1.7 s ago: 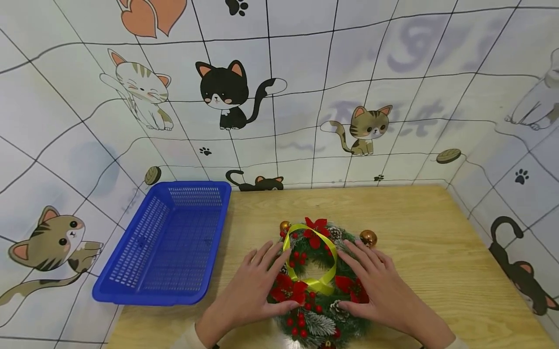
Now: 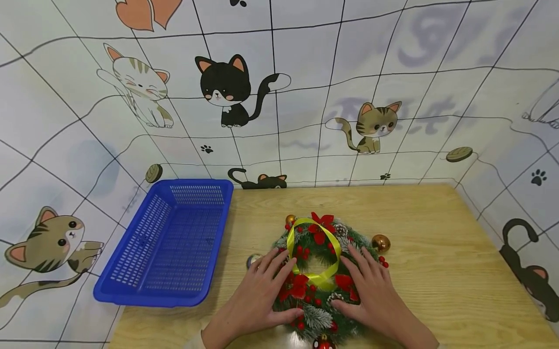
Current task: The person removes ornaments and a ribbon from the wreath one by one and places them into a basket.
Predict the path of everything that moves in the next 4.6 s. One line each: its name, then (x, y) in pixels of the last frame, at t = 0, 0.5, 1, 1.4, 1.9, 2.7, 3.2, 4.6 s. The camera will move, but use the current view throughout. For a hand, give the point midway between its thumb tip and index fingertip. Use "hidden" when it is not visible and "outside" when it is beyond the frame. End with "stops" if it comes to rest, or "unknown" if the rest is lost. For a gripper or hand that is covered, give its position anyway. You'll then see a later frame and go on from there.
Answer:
green Christmas wreath with red flowers: (319, 275) (318, 266) (319, 258) (320, 254) (319, 251) stops
red polka-dot ball ornament: (323, 344) (323, 344) (323, 344) (323, 344) (315, 308) (313, 306) (314, 307) (300, 285)
left hand: (303, 284) (306, 289) (313, 293) (313, 303) (315, 311) (316, 311) (315, 311) (304, 288)
right hand: (340, 279) (338, 267) (337, 260) (336, 255) stops

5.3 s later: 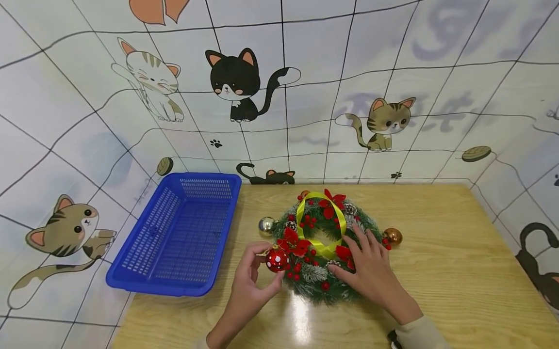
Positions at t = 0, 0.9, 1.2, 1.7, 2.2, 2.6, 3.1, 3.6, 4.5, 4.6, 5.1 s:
red polka-dot ball ornament: (277, 260) (226, 243) (201, 239) (185, 241) (183, 244) (184, 245) (190, 248) (196, 255) (205, 261) stops
left hand: (284, 262) (231, 246) (206, 243) (189, 244) (190, 245) (189, 246) (195, 248) (201, 256) (211, 266) stops

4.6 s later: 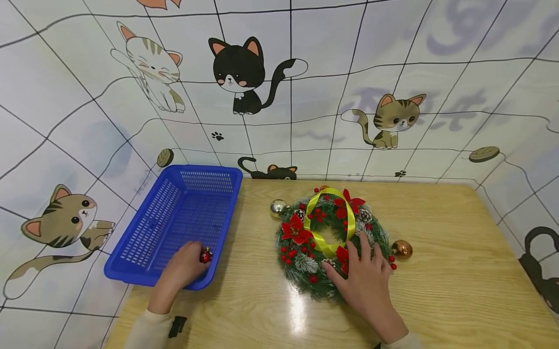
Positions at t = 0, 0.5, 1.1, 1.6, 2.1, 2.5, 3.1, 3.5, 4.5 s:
left hand: (210, 262) (211, 259) (206, 229) (256, 244) (286, 248) (290, 246) (299, 250) stops
right hand: (340, 253) (340, 255) (339, 255) (339, 256) (344, 256) (355, 247) (356, 249) (354, 248) (348, 249)

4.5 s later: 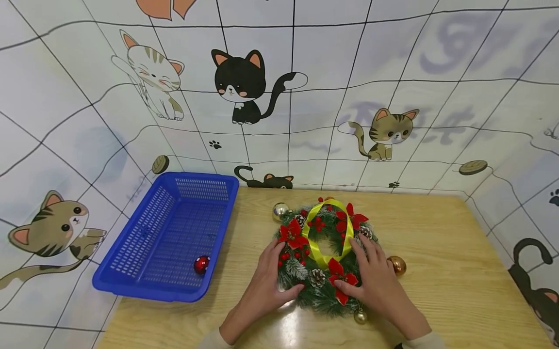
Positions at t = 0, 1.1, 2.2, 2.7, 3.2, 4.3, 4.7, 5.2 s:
left hand: (296, 263) (293, 264) (293, 263) (290, 261) (291, 262) (289, 265) (289, 265) (292, 273)
right hand: (345, 259) (342, 261) (339, 263) (346, 261) (353, 261) (356, 262) stops

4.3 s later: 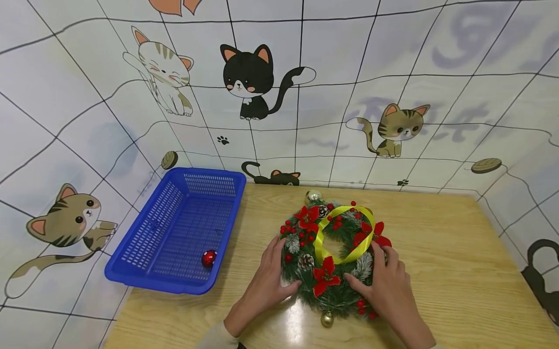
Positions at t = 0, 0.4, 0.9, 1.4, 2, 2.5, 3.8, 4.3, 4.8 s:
small gold ball ornament: (327, 319) (327, 319) (327, 319) (327, 319) (329, 324) (331, 325) (323, 314) (317, 306) (304, 287)
left hand: (296, 261) (295, 261) (298, 269) (313, 313) (331, 321) (333, 317) (324, 302) (320, 291) (306, 271)

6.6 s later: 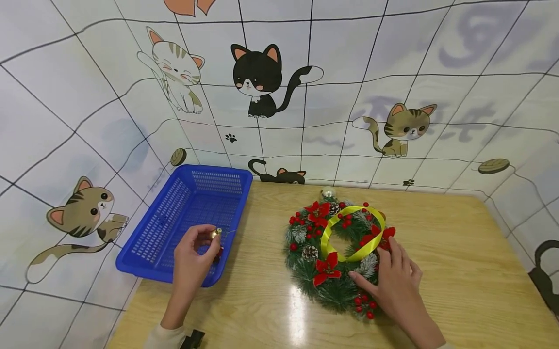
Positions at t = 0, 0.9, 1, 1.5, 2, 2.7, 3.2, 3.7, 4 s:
small gold ball ornament: (215, 235) (200, 238) (197, 239) (195, 245) (196, 249) hidden hidden (203, 260) (203, 260)
left hand: (221, 235) (205, 237) (203, 237) (202, 243) (200, 249) (201, 257) (210, 240) (275, 249) (296, 254)

